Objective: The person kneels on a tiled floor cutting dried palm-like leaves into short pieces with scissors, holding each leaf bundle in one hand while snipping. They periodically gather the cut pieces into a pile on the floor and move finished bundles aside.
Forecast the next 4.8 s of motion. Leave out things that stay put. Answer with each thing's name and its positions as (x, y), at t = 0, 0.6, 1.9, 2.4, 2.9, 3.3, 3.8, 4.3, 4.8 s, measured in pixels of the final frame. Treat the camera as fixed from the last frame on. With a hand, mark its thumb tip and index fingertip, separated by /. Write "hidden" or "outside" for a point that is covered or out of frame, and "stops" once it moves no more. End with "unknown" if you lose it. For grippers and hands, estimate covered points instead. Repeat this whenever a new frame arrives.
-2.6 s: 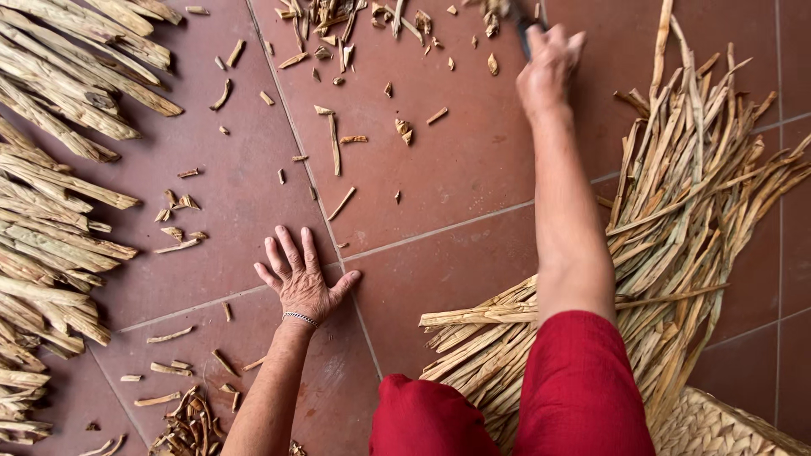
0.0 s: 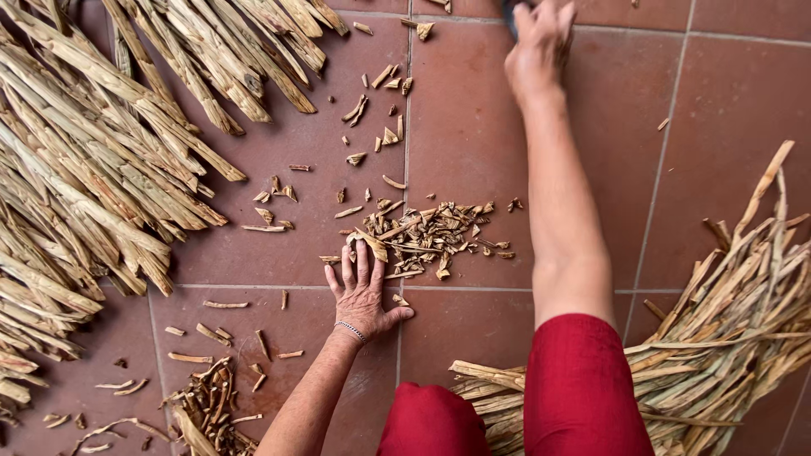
black-handled scissors: (512, 13) (433, 107) (371, 265) (434, 169) (297, 257) (319, 317) (412, 248) (429, 271) (339, 353)
pile of cut leaf scraps: (424, 234) (424, 234) (317, 240) (254, 375) (237, 382) (224, 385) (214, 395) (215, 391) (158, 440)
left hand: (413, 318)/(377, 249) (423, 302)/(389, 237) (339, 301)/(296, 268) (318, 355)/(286, 341) (339, 336)/(341, 322) (245, 381)/(238, 384) (304, 340)/(294, 335) (329, 400)/(339, 376) (293, 405)/(278, 399)
right hand: (530, 22)/(517, 2) (458, 115)/(453, 122) (391, 287)/(384, 278) (447, 188)/(441, 175) (328, 263)/(314, 258) (363, 329)/(342, 327) (433, 285)/(430, 274) (436, 298)/(432, 284) (362, 363)/(355, 351)

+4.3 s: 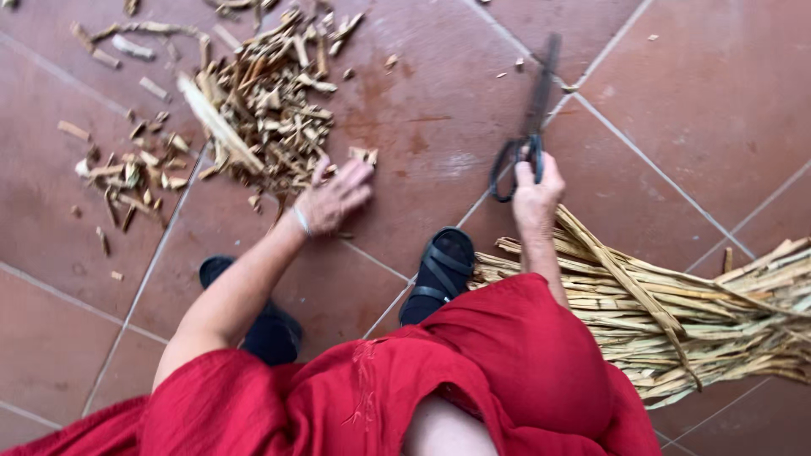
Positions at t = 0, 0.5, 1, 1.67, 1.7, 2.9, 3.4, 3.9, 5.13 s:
black-handled scissors: (532, 133) (406, 153) (613, 48) (520, 35) (498, 33) (582, 108) (547, 123) (522, 113) (507, 111)
pile of cut leaf scraps: (260, 108) (196, 100) (200, 93) (196, 103) (196, 102) (204, 107) (204, 107) (175, 125) (172, 139)
left hand: (349, 203)/(377, 184) (332, 173)/(332, 152) (314, 168)/(320, 158) (334, 68)/(322, 40) (336, 64)/(324, 35) (485, 156)/(500, 117) (424, 28)/outside (210, 72)/(202, 69) (237, 159)/(241, 148)
right hand: (519, 163)/(522, 149) (424, 174)/(421, 162) (603, 59)/(608, 56) (519, 57)/(523, 43) (501, 58)/(504, 42) (577, 151)/(583, 131) (546, 157)/(547, 138) (529, 145)/(529, 125) (519, 147)/(517, 125)

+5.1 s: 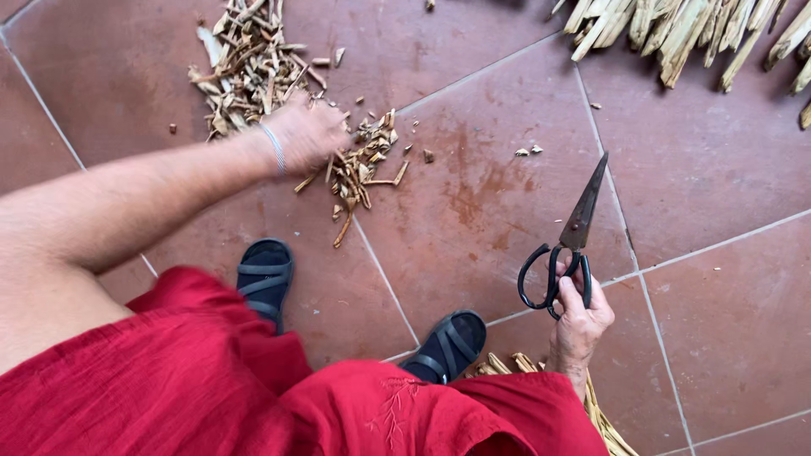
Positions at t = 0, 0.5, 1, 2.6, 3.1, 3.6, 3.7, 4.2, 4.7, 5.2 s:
black-handled scissors: (570, 244) (555, 256) (560, 222) (419, 46) (392, 61) (413, 104) (391, 137) (365, 223) (358, 201) (517, 223)
pile of cut leaf scraps: (285, 108) (295, 96) (298, 98) (333, 119) (335, 120) (336, 124) (328, 132) (323, 119) (327, 126) (304, 121)
left hand: (325, 153)/(334, 146) (356, 159)/(374, 144) (427, 172)/(436, 162) (347, 26)/(342, 26) (351, 20)/(348, 5) (317, 47)/(320, 25) (314, 69)/(319, 51) (243, 224)/(213, 162) (256, 149)/(254, 126) (353, 216)/(368, 203)
right hand: (566, 278)/(572, 260) (571, 294)/(567, 271) (547, 244)/(552, 231) (430, 73)/(430, 60) (422, 88)/(407, 69) (432, 137)/(423, 117) (421, 164)/(411, 146) (392, 240)/(379, 227) (390, 220)/(377, 207) (505, 246)/(506, 238)

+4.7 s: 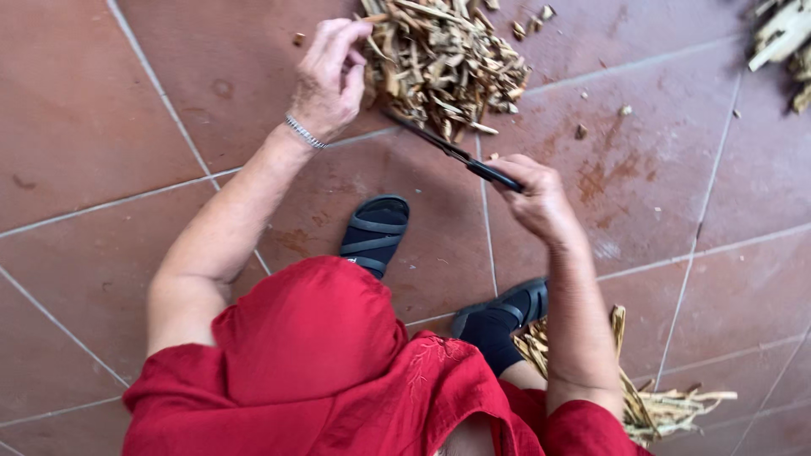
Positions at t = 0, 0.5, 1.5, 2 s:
black-handled scissors: (463, 157) (585, 195) (558, 129) (533, 88)
pile of cut leaf scraps: (437, 61) (403, 47) (397, 28) hidden
left hand: (354, 74)/(366, 47) (435, 167)/(457, 156) (501, 88)/(523, 48) unknown
right hand: (495, 183)/(486, 168) (569, 214)/(571, 207) (545, 154)/(560, 134) (557, 117)/(555, 87)

